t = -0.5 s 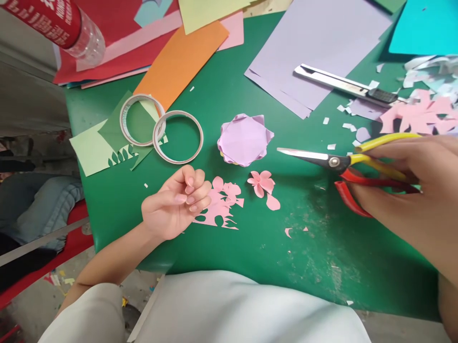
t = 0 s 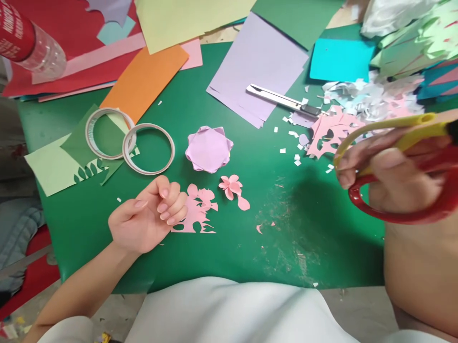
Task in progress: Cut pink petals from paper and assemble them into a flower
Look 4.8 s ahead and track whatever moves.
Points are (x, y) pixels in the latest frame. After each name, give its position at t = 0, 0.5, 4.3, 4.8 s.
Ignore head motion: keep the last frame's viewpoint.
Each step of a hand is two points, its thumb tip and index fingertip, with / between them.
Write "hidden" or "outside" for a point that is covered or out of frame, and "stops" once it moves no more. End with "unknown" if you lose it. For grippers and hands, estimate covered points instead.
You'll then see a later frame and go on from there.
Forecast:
red and yellow scissors: (422, 152) (355, 158) (242, 216) (267, 188)
left hand: (148, 200)/(160, 200) (158, 193)/(158, 188) (182, 218)/(190, 224) (189, 207)/(195, 213)
right hand: (360, 146)/(377, 164) (321, 175)/(333, 170) (241, 209)/(263, 203) unknown

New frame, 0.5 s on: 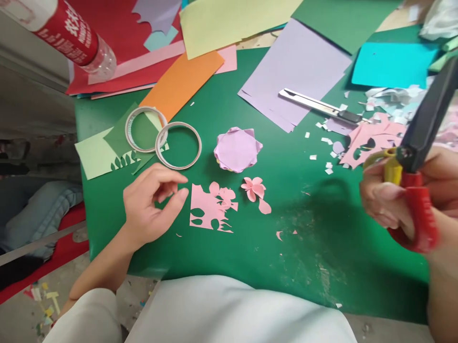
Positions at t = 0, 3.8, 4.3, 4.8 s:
red and yellow scissors: (408, 170) (267, 218) (295, 194) (319, 172)
left hand: (186, 186)/(188, 182) (207, 212)/(213, 220) (210, 204)/(216, 210) (210, 210)/(215, 218)
right hand: (364, 185)/(375, 183) (264, 212)/(288, 209) unknown

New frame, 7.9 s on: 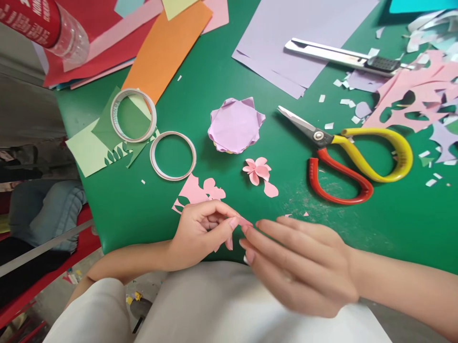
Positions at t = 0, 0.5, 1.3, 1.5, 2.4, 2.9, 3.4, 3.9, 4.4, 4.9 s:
left hand: (240, 220)/(244, 225) (237, 220)/(240, 227) (232, 221)/(240, 227) (234, 224)/(242, 227) (238, 227)/(241, 234) (241, 224)/(241, 232) (241, 225)/(238, 234) (239, 230)/(241, 228) (240, 228)/(240, 232) (241, 229)/(239, 232)
right hand: (250, 248)/(252, 260) (249, 224)/(245, 230) (250, 221)/(244, 225) (250, 222)/(246, 226) (252, 224)/(250, 231) (253, 223)/(252, 233) (250, 221)/(253, 235) (255, 222)/(257, 238) (254, 227)/(258, 242) (252, 226)/(256, 241)

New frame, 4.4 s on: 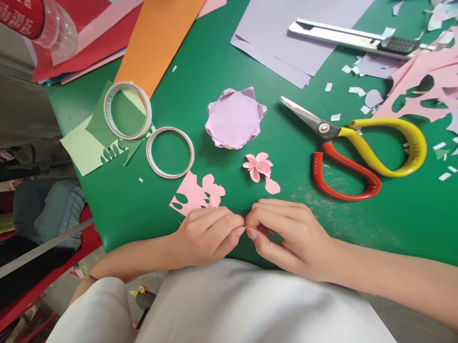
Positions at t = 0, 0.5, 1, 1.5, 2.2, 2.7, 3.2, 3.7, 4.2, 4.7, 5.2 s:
pink paper petal: (245, 228) (245, 228) (245, 227) (242, 223) (244, 222) (246, 230) (245, 230) (246, 231) (247, 226) (267, 200) (263, 192)
left hand: (241, 226)/(241, 229) (241, 227)/(240, 230) (233, 217)/(236, 227) (228, 213)/(240, 220) (242, 222)/(240, 226) (247, 229)/(243, 228) (249, 229)/(241, 227) (246, 230)/(238, 231) (242, 220)/(241, 223) (230, 205)/(242, 197) (228, 207)/(238, 197)
right hand: (255, 225)/(259, 240) (252, 224)/(257, 239) (254, 224)/(256, 240) (249, 222)/(245, 230) (248, 220)/(248, 227) (248, 222)/(248, 234) (245, 221)/(253, 233) (247, 223)/(247, 231) (260, 221)/(259, 235) (280, 195)/(282, 208) (275, 194)/(276, 206)

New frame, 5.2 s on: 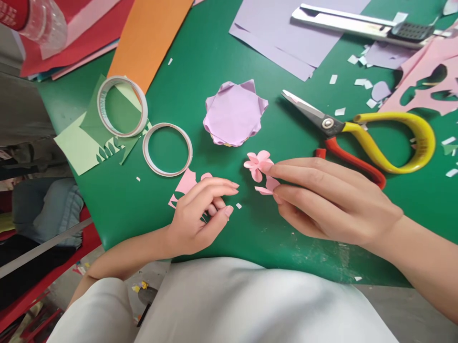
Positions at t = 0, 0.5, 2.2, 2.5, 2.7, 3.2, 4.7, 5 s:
pink paper flower: (258, 165) (246, 217) stops
pink paper petal: (263, 191) (263, 250) hidden hidden (258, 210) (257, 215) (254, 224) (254, 223)
left hand: (228, 206)/(238, 195) (232, 220)/(246, 192) (238, 222)/(234, 211) (239, 222)/(235, 213) (239, 222)/(235, 214) (240, 222)/(239, 212) (238, 217)/(231, 204) (236, 216)/(228, 203)
right hand: (276, 193)/(277, 204) (262, 243)/(286, 258) unknown

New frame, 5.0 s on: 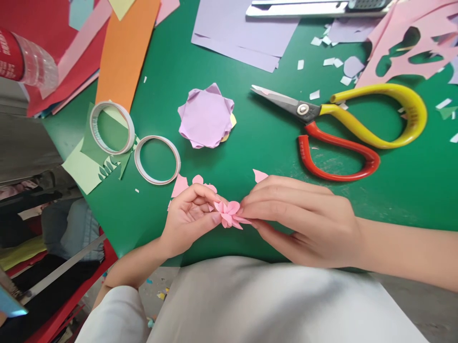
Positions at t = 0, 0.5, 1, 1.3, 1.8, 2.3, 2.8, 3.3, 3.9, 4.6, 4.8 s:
pink paper flower: (230, 213) (234, 218) (235, 215) (236, 214) (238, 217) (240, 213) (241, 223) (237, 228) (240, 232) stops
pink paper petal: (243, 220) (246, 227) (244, 221) (246, 221) (248, 222) (251, 217) (255, 226) (250, 237) (255, 241) (258, 239) (254, 241)
left hand: (225, 215)/(218, 204) (229, 218)/(222, 208) (228, 216)/(227, 204) (229, 215)/(231, 203) (231, 215)/(235, 202) (232, 222)/(231, 194) (242, 229)/(236, 214) (242, 228)/(234, 224) (235, 219)/(234, 225) (239, 232)/(235, 229) (240, 231)/(235, 227)
right hand: (252, 213)/(240, 220) (247, 209)/(244, 221) (243, 211)/(244, 216) (242, 212)/(241, 213) (242, 210)/(239, 215) (246, 206)/(244, 216) (241, 217)/(242, 226) (245, 220)/(240, 232) (246, 224)/(242, 237) (248, 224)/(248, 237) (245, 227)/(248, 238)

